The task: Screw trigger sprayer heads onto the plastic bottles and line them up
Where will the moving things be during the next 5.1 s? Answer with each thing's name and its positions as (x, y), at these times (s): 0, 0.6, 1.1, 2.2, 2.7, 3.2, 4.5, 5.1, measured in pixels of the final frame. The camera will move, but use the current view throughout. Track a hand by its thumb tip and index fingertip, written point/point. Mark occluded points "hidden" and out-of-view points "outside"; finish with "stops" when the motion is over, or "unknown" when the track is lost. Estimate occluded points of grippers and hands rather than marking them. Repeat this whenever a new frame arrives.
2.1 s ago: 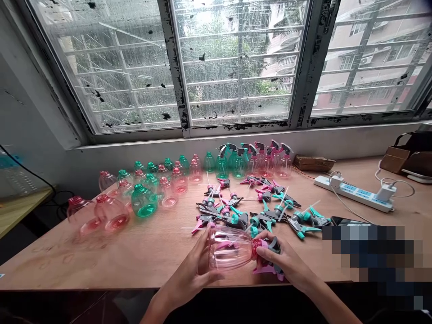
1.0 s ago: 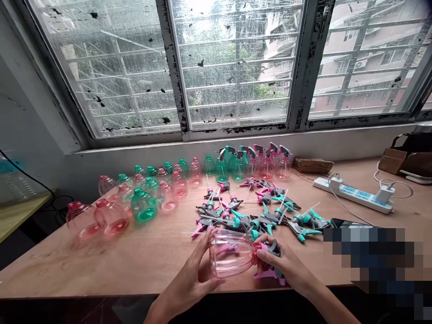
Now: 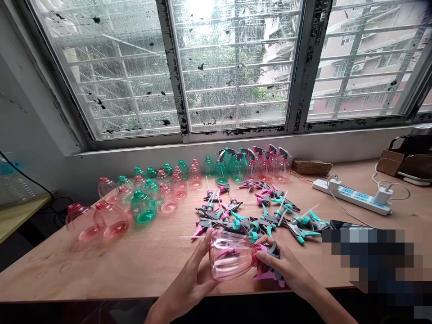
pink spray bottle with trigger head: (240, 257) (240, 256) (240, 256) (240, 256) (239, 256) (239, 256) (235, 271) (236, 262)
left hand: (217, 276)/(211, 233) (219, 277)/(209, 230) (217, 277)/(208, 231) (220, 282)/(207, 230) (218, 279)/(207, 231) (216, 274)/(207, 230) (221, 301)/(204, 235) (203, 276)/(208, 254)
right hand: (256, 251)/(257, 251) (255, 251)/(256, 252) (255, 251)/(256, 250) (255, 252)/(256, 251) (255, 253)/(257, 251) (255, 257)/(256, 255) (255, 273)/(256, 272) (255, 257)/(254, 286)

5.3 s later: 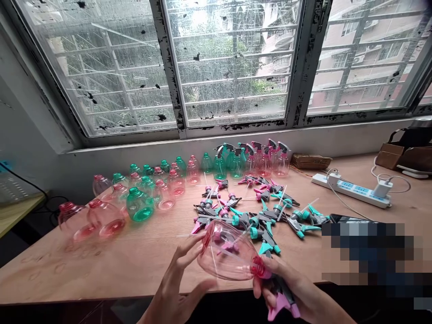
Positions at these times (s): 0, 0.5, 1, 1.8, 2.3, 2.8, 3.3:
pink spray bottle with trigger head: (236, 257) (235, 267) (237, 262) (229, 291) (216, 265) (294, 160) (294, 170)
left hand: (207, 282)/(205, 250) (207, 287)/(201, 249) (202, 271)/(203, 250) (218, 323)/(208, 260) (173, 274)/(191, 239) (192, 246)/(203, 227) (201, 252)/(208, 233)
right hand: (257, 254)/(256, 283) (256, 265)/(255, 287) (257, 254)/(253, 282) (253, 309)/(253, 287) (262, 289)/(253, 265) (305, 145)/(309, 153) (298, 158)/(300, 155)

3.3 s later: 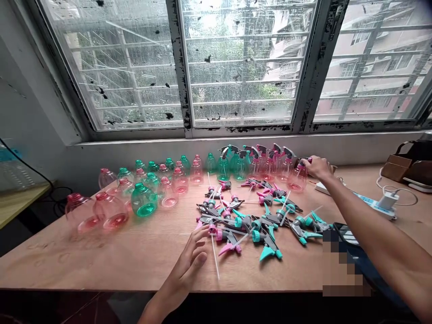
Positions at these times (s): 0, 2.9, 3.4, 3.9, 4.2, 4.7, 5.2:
clear pink plastic bottle: (167, 193) (174, 216) (173, 216) (180, 219) (207, 241) (198, 238) (206, 239)
teal and gray trigger sprayer head: (242, 221) (242, 221) (242, 221) (242, 221) (243, 219) (238, 210) (294, 254)
left hand: (204, 250)/(212, 232) (180, 215)/(165, 199) (178, 217)/(165, 205) (190, 227)/(172, 207) (213, 252)/(203, 221) (205, 248)/(189, 221) (208, 252)/(188, 218)

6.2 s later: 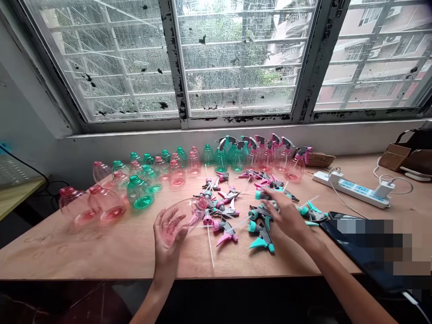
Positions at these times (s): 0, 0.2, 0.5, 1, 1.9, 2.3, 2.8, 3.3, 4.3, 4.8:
clear pink plastic bottle: (181, 221) (182, 222) (186, 221) (192, 227) (204, 231) (213, 235) (223, 242) stops
teal and gray trigger sprayer head: (267, 196) (254, 202) stops
pink and gray trigger sprayer head: (226, 230) (226, 230) (226, 231) (224, 203) (276, 221) (263, 238) (272, 238) (274, 243) stops
left hand: (182, 223)/(166, 207) (184, 226)/(167, 208) (186, 227)/(171, 208) (192, 238)/(171, 210) (207, 244)/(183, 209) (217, 252)/(194, 211) (223, 262)/(203, 212) (221, 266)/(204, 215) (220, 267)/(200, 215) (221, 268)/(204, 216)
right hand: (264, 202)/(259, 194) (241, 217)/(234, 211) (227, 242)/(221, 232) (223, 209)/(219, 206) (269, 227)/(270, 219) (251, 238)/(244, 232) (252, 251)/(253, 238) (251, 253)/(251, 244) stops

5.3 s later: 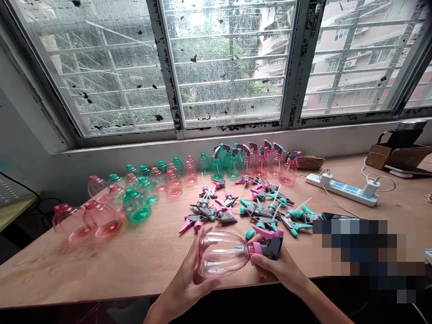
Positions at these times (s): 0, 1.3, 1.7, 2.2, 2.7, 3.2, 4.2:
left hand: (218, 278)/(202, 226) (214, 275)/(202, 227) (214, 275)/(200, 227) (215, 275)/(200, 225) (216, 275)/(203, 227) (212, 265)/(202, 226) (214, 268)/(201, 226)

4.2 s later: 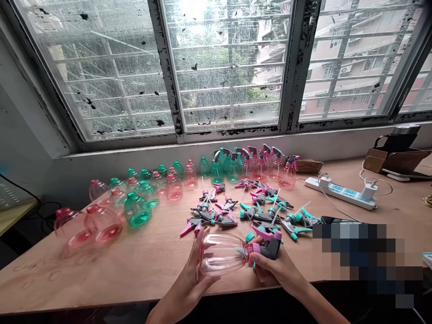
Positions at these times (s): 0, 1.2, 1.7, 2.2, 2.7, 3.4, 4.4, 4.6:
left hand: (214, 272)/(202, 230) (217, 280)/(201, 230) (216, 285)/(201, 231) (216, 279)/(201, 230) stops

